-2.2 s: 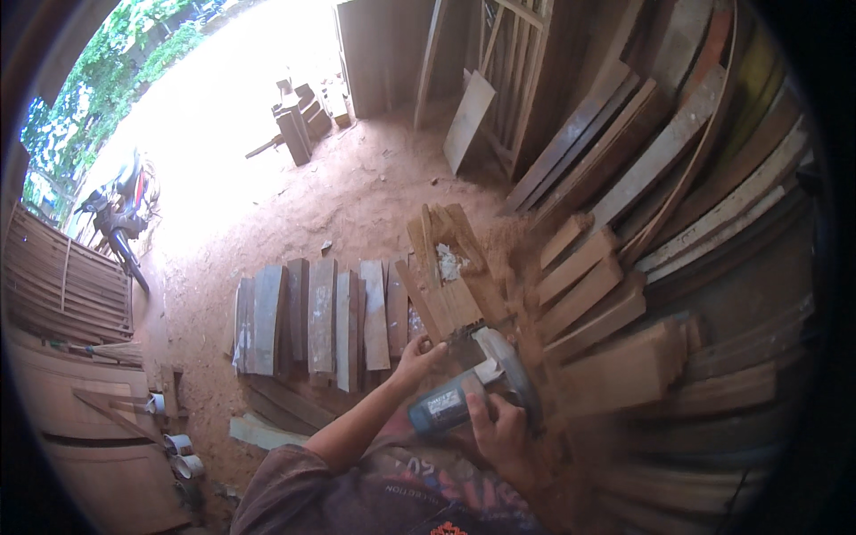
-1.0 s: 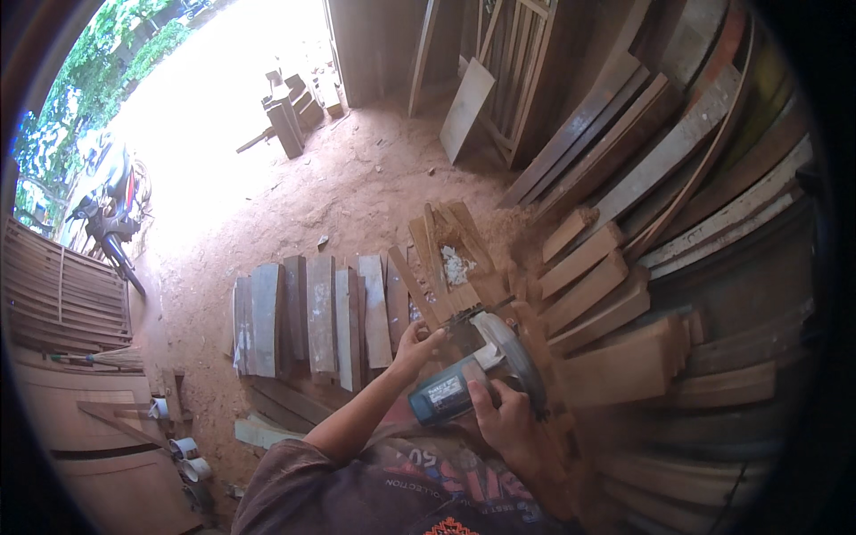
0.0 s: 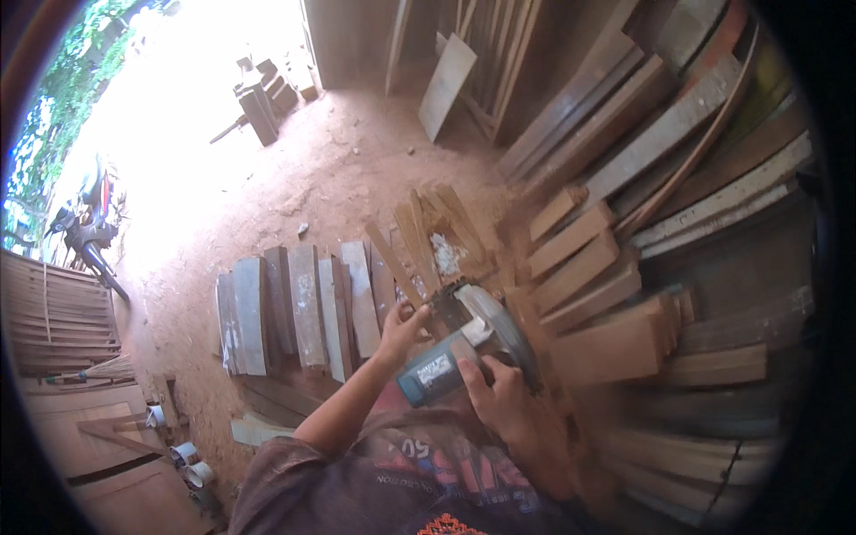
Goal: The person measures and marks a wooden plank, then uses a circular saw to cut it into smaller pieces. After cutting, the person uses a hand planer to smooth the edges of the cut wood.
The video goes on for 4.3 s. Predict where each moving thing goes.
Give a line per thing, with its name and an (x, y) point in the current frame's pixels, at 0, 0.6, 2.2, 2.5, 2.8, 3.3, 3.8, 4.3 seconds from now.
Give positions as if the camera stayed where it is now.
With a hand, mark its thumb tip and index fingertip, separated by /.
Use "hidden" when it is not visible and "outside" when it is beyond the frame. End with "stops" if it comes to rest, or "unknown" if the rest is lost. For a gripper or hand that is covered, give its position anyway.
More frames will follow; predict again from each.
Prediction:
teal circular saw with wooden guide: (465, 349) (468, 348) (467, 355) (467, 351) (459, 347) (470, 356) (540, 458) (610, 510)
grey weathered wooden plank: (483, 449) (483, 449) (483, 449) (483, 449) (483, 449) (483, 449) (483, 449) (533, 444)
left hand: (426, 306)/(419, 301) (427, 305)/(430, 309) (425, 304)/(426, 309) (424, 303)/(425, 306) (416, 293)/(421, 300) (412, 289)/(414, 286) (489, 375)/(485, 339) (497, 427)/(545, 397)
right hand: (463, 363)/(473, 372) (466, 362)/(472, 370) (459, 375)/(470, 378) (458, 375)/(471, 378) (446, 366)/(462, 368) (464, 397)/(479, 385) (571, 482)/(564, 469) (625, 532)/(615, 524)

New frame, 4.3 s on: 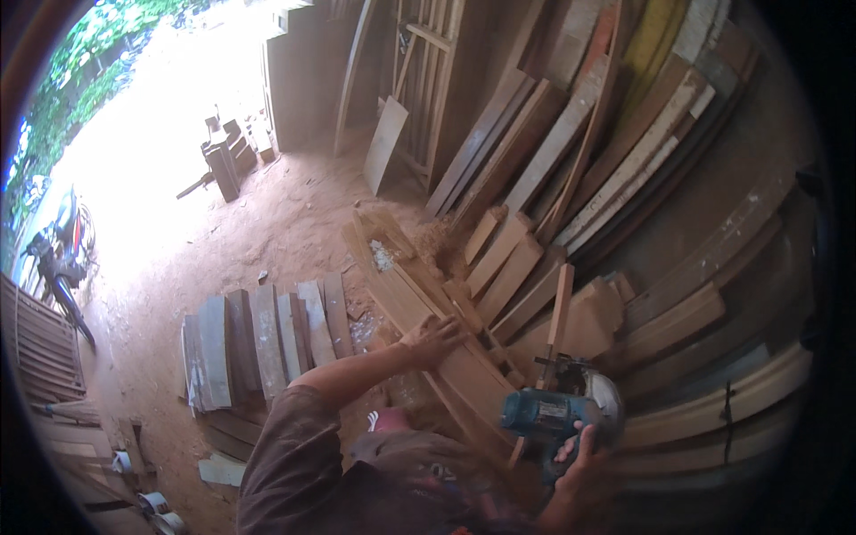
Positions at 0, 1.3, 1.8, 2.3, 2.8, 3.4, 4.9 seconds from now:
teal circular saw with wooden guide: (562, 408) (569, 469) (560, 470) (585, 473) (587, 474) (571, 481) (528, 473)
grey weathered wooden plank: (463, 368) (443, 336) (451, 358) (443, 369) (435, 346) (436, 347) (425, 332)
left hand: (434, 375)/(467, 336) (410, 358)/(390, 363) (455, 410)/(442, 421) (453, 399)/(446, 407) (443, 371)/(435, 385) (462, 397)/(445, 385) (486, 443)/(449, 415)
right hand: (591, 425)/(579, 426) (605, 478)/(587, 479) (593, 475)/(579, 473) (609, 474)/(598, 472) (607, 477)/(597, 473) (588, 487)/(580, 482) (549, 482)/(541, 494)

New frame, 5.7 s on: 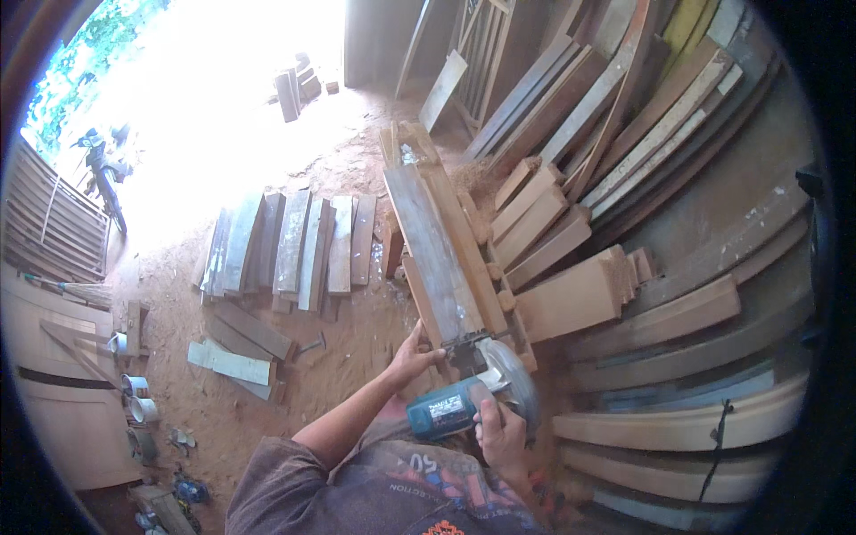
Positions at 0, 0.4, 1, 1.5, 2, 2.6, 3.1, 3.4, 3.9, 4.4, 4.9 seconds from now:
teal circular saw with wooden guide: (475, 395) (474, 388) (471, 377) (472, 374) (470, 369) (457, 331) (455, 322) (450, 309) (443, 283) (438, 267) (427, 248)
left hand: (443, 352)/(422, 313) (442, 346)/(421, 309) (440, 335)/(422, 300) (439, 332)/(422, 296) (441, 327)/(419, 293) (430, 294)/(411, 266) (427, 284)/(404, 260) (425, 272)/(403, 249) (418, 252)/(401, 231) (411, 237)/(397, 217) (403, 221)/(384, 211)
right hand: (484, 402)/(476, 420) (481, 394)/(475, 411) (478, 380)/(474, 399) (478, 377)/(474, 396) (477, 373)/(474, 392) (461, 328)/(462, 347) (455, 315)/(458, 339) (449, 298)/(455, 323) (442, 263)/(446, 291) (431, 236)/(436, 265) (417, 215)/(425, 248)

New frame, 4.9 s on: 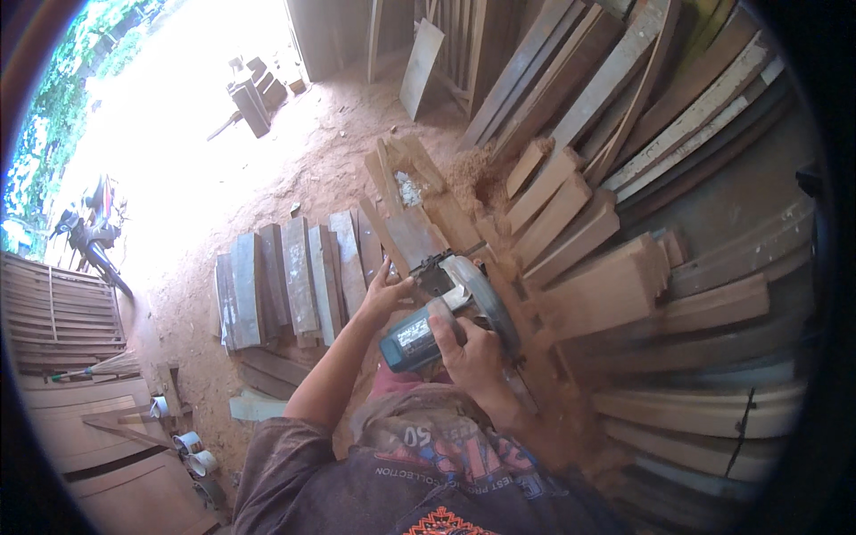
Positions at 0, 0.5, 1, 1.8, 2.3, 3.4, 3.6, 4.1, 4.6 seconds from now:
teal circular saw with wooden guide: (447, 318) (440, 308) (431, 296) (413, 272) (408, 254) (396, 235) (393, 236) (413, 247) (394, 370)
left hand: (412, 278)/(386, 259) (405, 270)/(382, 251) (399, 259)/(377, 239) (383, 240)/(362, 225) (374, 226)/(363, 208) (358, 213)/(363, 204) (357, 208)/(356, 196) (356, 205)/(333, 179) (329, 352)/(300, 333)
right hand: (434, 320)/(447, 336) (424, 305)/(442, 326) (414, 289)/(433, 311) (390, 265)/(413, 278) (369, 242)/(400, 268) (347, 223)/(385, 234) (348, 227)/(380, 228) (404, 286)/(416, 273) (404, 410)/(409, 388)

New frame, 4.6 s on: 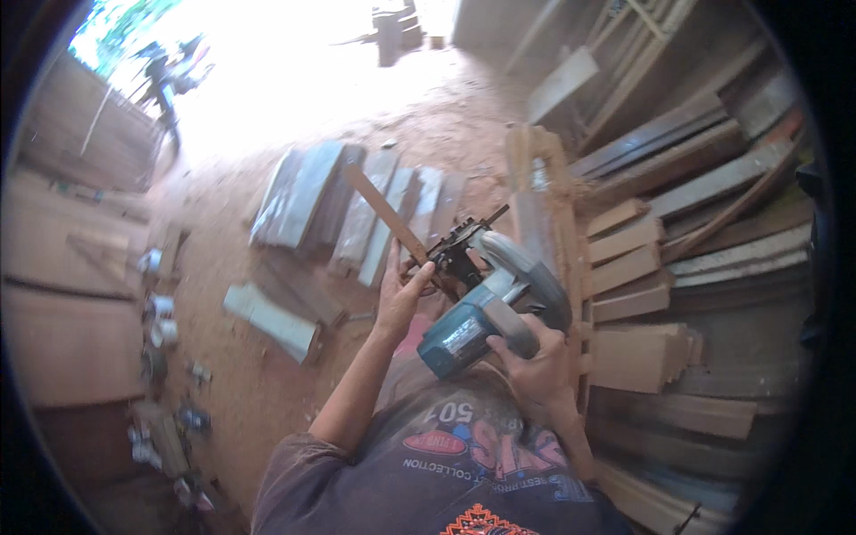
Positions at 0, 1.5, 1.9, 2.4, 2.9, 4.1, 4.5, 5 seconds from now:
teal circular saw with wooden guide: (490, 305) (399, 453) (365, 442) (328, 414) (336, 407) stops
thin wooden offcut strip: hidden hidden hidden hidden hidden (575, 284) (580, 294) (526, 296)
left hand: (428, 266)/(396, 238) (388, 483)/(368, 474) (394, 494)/(365, 479) (376, 492)/(360, 489) (370, 493)/(358, 491) (405, 428)/(401, 423) (401, 415)/(397, 411) (485, 368)/(489, 358)
right hand: (493, 342)/(505, 323) (410, 452)/(416, 437) (384, 442)/(386, 428) (350, 418)/(344, 405) (363, 417)/(356, 404) (585, 354)/(577, 356) (598, 353)/(588, 358) (530, 358)/(524, 345)

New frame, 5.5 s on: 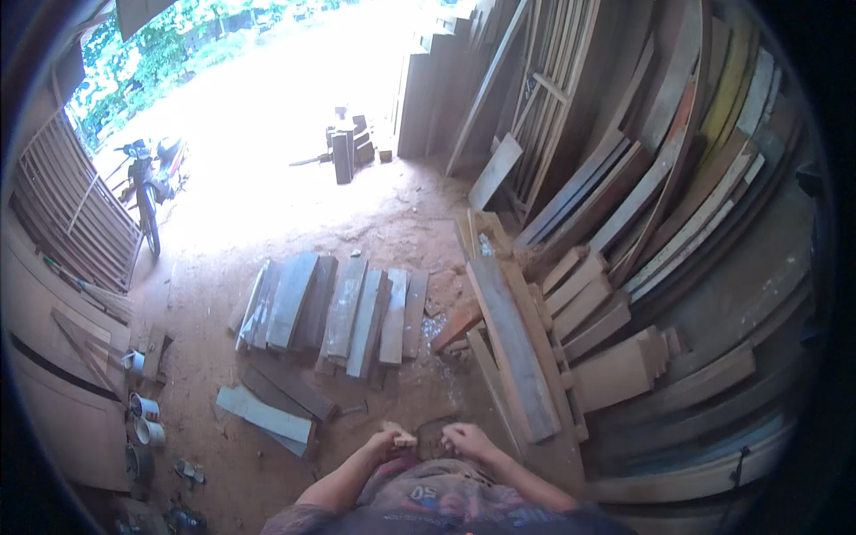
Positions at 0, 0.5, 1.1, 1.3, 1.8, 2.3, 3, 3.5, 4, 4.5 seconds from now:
grey weathered wooden plank: (514, 348) (514, 348) (514, 348) (514, 348) (514, 348) (503, 340) (532, 390) (545, 384) (545, 406) (522, 393)
thin wooden offcut strip: (404, 440) (358, 27) hidden hidden hidden hidden hidden hidden hidden hidden
left hand: (398, 431)/(402, 434) (332, 81)/(327, 79) (364, 480)/(358, 476) (367, 478)/(362, 473) (385, 391)/(387, 390) (439, 374)/(435, 359) (468, 398)/(458, 372) (473, 430)/(458, 411) (484, 432)/(466, 421) (509, 461)/(496, 455)
right hand: (443, 430)/(442, 437) (463, 427)/(461, 430) (487, 457)/(487, 460) (475, 441)/(473, 446) (493, 406)/(495, 404) (509, 427)/(538, 392) (554, 447)/(563, 440) (533, 498)/(540, 495) outside outside

